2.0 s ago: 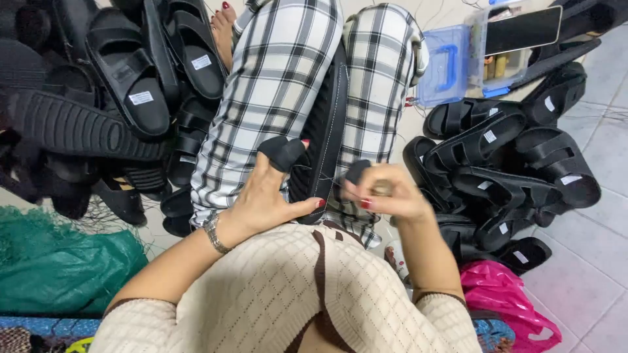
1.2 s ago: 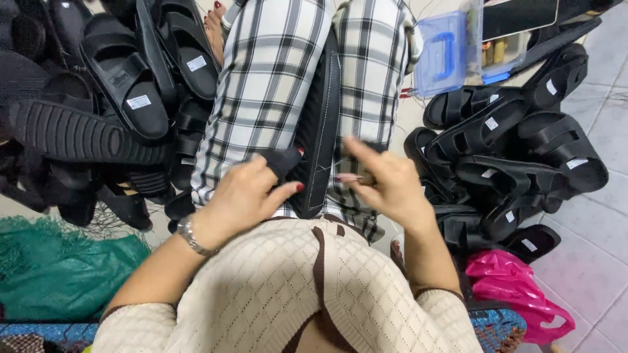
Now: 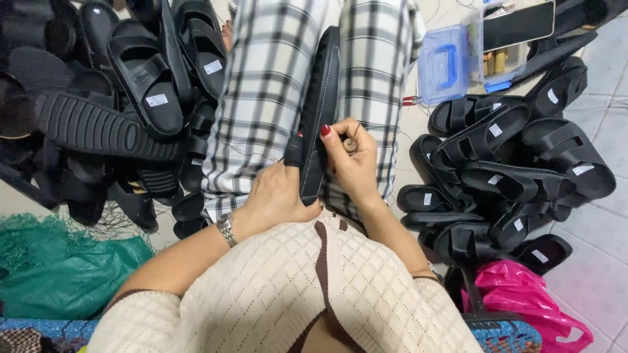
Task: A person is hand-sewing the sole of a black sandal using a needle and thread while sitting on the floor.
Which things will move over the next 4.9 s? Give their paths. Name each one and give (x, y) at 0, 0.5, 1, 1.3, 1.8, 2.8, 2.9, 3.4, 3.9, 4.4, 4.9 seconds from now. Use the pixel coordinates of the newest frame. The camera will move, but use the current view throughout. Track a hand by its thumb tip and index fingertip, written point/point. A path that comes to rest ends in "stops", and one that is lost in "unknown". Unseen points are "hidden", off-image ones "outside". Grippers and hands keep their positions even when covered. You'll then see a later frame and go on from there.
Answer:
black sandal with white stitching: (319, 116) (323, 121) (324, 133) (324, 133) (322, 133) (324, 136) (324, 135) (323, 133) (325, 129) stops
wooden-handled sewing awl: (349, 146) (355, 145) (379, 165) (357, 166) (355, 165) (355, 170) (354, 168) (351, 168) (341, 159) (340, 161) (369, 174)
thin sewing thread: (319, 149) (326, 151) (320, 174) (318, 172) (313, 177) (313, 177) (313, 177) (313, 177) (304, 178) (310, 175) (327, 169)
left hand: (324, 200)/(297, 162) (330, 207)/(303, 164) (147, 113)/(113, 97) (303, 200)/(309, 109) (308, 198)/(323, 114) (313, 201)/(321, 119) (313, 202)/(320, 122) (313, 200)/(319, 121) (286, 182)/(284, 175) (320, 191)/(307, 173) (317, 196)/(298, 132)
right hand: (325, 129)/(323, 137) (333, 133)/(333, 140) (381, 177)/(364, 151) (361, 179)/(339, 157) (364, 179)/(337, 155) (362, 185)/(337, 168) (360, 184)/(335, 166) (357, 180)/(332, 166) (342, 170)/(337, 161) (342, 168)/(335, 159) (346, 177)/(345, 174)

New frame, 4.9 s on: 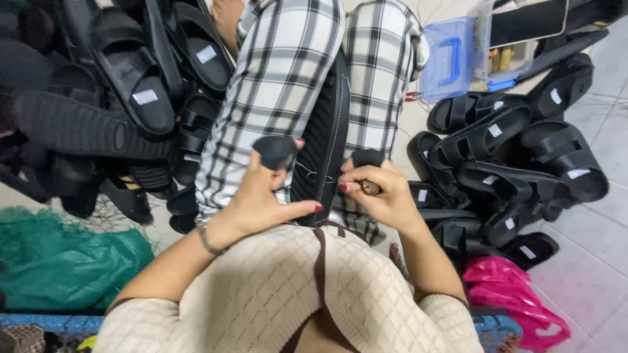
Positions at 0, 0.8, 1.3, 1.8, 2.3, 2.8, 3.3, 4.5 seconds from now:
wooden-handled sewing awl: (367, 186) (369, 189) (367, 192) (396, 175) (375, 192) (363, 163) (360, 171) (346, 163)
thin sewing thread: (324, 176) (330, 172) (331, 172) (327, 164) (319, 172) (324, 172) (315, 173) (310, 171)
left hand: (314, 207)/(294, 141) (297, 167)/(299, 151) (299, 162)/(299, 147) (256, 147)/(254, 141) (289, 204)/(291, 203) (291, 210)/(270, 226) (289, 186)/(285, 98) (289, 198)/(296, 188)
right hand: (343, 189)/(342, 186) (373, 182)/(363, 167) (358, 178)/(359, 168) (396, 146)/(398, 147) (355, 186)/(350, 186) (343, 149)/(344, 153) (358, 181)/(339, 159) (347, 173)/(345, 165)

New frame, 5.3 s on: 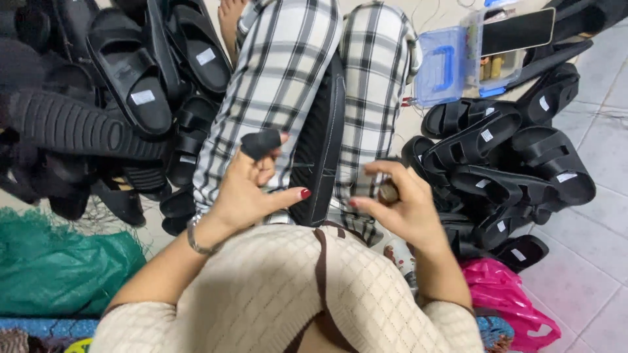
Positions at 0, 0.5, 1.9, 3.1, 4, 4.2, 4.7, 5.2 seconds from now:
wooden-handled sewing awl: (387, 192) (361, 196) (408, 141) (345, 171) (340, 169) (407, 201) (385, 173) (377, 189)
thin sewing thread: (319, 168) (329, 176) (330, 164) (309, 173) (306, 170) (338, 169) (328, 169) (322, 174)
left hand: (307, 195)/(284, 138) (310, 185)/(308, 157) (266, 198)/(258, 215) (316, 199)/(321, 119) (319, 196)/(307, 176) (318, 197)/(303, 151) (317, 200)/(303, 139) (330, 204)/(312, 135)
right hand: (355, 198)/(363, 169) (366, 200)/(356, 194) (384, 135)/(388, 131) (350, 186)/(330, 161) (344, 175)/(328, 160) (398, 211)/(376, 178) (363, 176)/(359, 157) (349, 193)/(349, 185)

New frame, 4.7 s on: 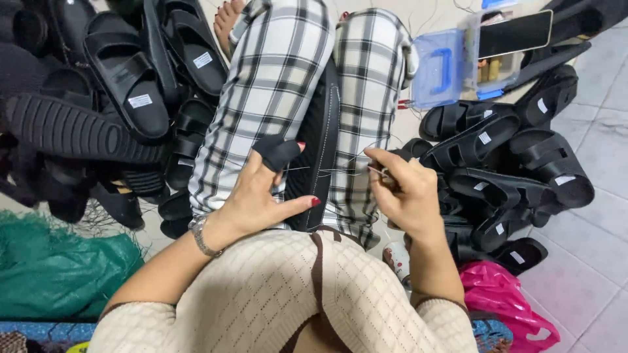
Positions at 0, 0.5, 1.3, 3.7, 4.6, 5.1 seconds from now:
wooden-handled sewing awl: (386, 176) (378, 191) (464, 183) (391, 162) (352, 161) (338, 164)
thin sewing thread: (329, 171) (323, 175) (319, 162) (308, 167) stops
left hand: (317, 202)/(303, 140) (330, 206)/(313, 136) (239, 144)/(216, 134) (178, 131)/(130, 123) (303, 199)/(312, 103) (300, 194)/(314, 105)
right hand: (364, 178)/(360, 159) (349, 196)/(350, 187) (443, 158)/(441, 149) (389, 175)/(375, 142) (359, 174)/(330, 151) (348, 179)/(324, 153)

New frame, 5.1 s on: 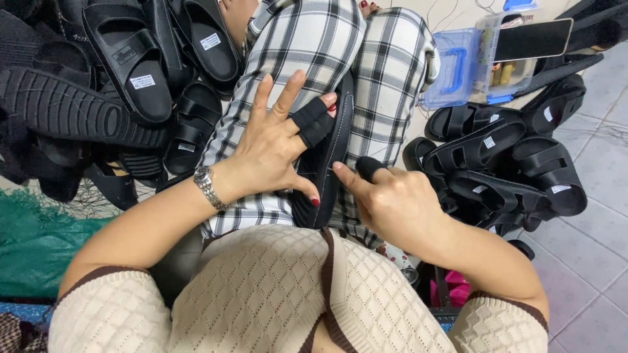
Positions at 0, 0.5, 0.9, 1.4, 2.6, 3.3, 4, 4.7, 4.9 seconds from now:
wooden-handled sewing awl: (355, 176) (362, 177) (351, 172) (352, 173) (461, 176) (393, 170) (372, 176) (366, 178) (356, 173)
thin sewing thread: (320, 174) (315, 178) (311, 172) (317, 175) (335, 170) (342, 175) (329, 174) (323, 174) (323, 174)
left hand: (311, 202)/(335, 113) (307, 191)/(294, 180) (303, 201)/(300, 193) (322, 197)/(316, 176) (225, 129)/(200, 110) (320, 188)/(306, 168) (257, 143)/(248, 74) (324, 198)/(339, 122) (327, 196)/(337, 121)
right hand: (364, 192)/(341, 163) (363, 187)/(343, 167) (355, 180)/(324, 155) (359, 182)/(343, 168) (457, 162)/(459, 154) (370, 167)/(366, 171) (375, 189)/(353, 166) (372, 195)/(349, 163) (364, 190)/(342, 162)

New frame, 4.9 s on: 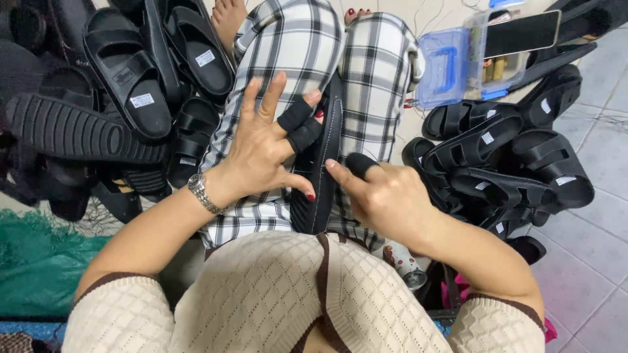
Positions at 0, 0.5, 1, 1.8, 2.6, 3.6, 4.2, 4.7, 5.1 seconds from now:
wooden-handled sewing awl: (347, 172) (350, 170) (351, 166) (408, 192) (485, 173) (379, 159) (368, 169) (367, 172) (354, 164)
thin sewing thread: (314, 174) (315, 173) (312, 171) (328, 160) (328, 163) (334, 169) (321, 172) stops
left hand: (321, 195)/(326, 121) (289, 184)/(300, 171) (300, 166)/(296, 154) (318, 191)/(289, 145) (222, 119)/(190, 110) (311, 196)/(284, 215) (298, 189)/(302, 96) (318, 196)/(333, 121) (323, 194)/(325, 111)
right hand: (357, 187)/(333, 161) (348, 170)/(343, 157) (350, 173)/(345, 161) (378, 201)/(389, 170) (469, 150)/(465, 149) (355, 143)/(356, 151) (368, 180)/(346, 160) (374, 189)/(349, 157) (355, 176)/(342, 152)

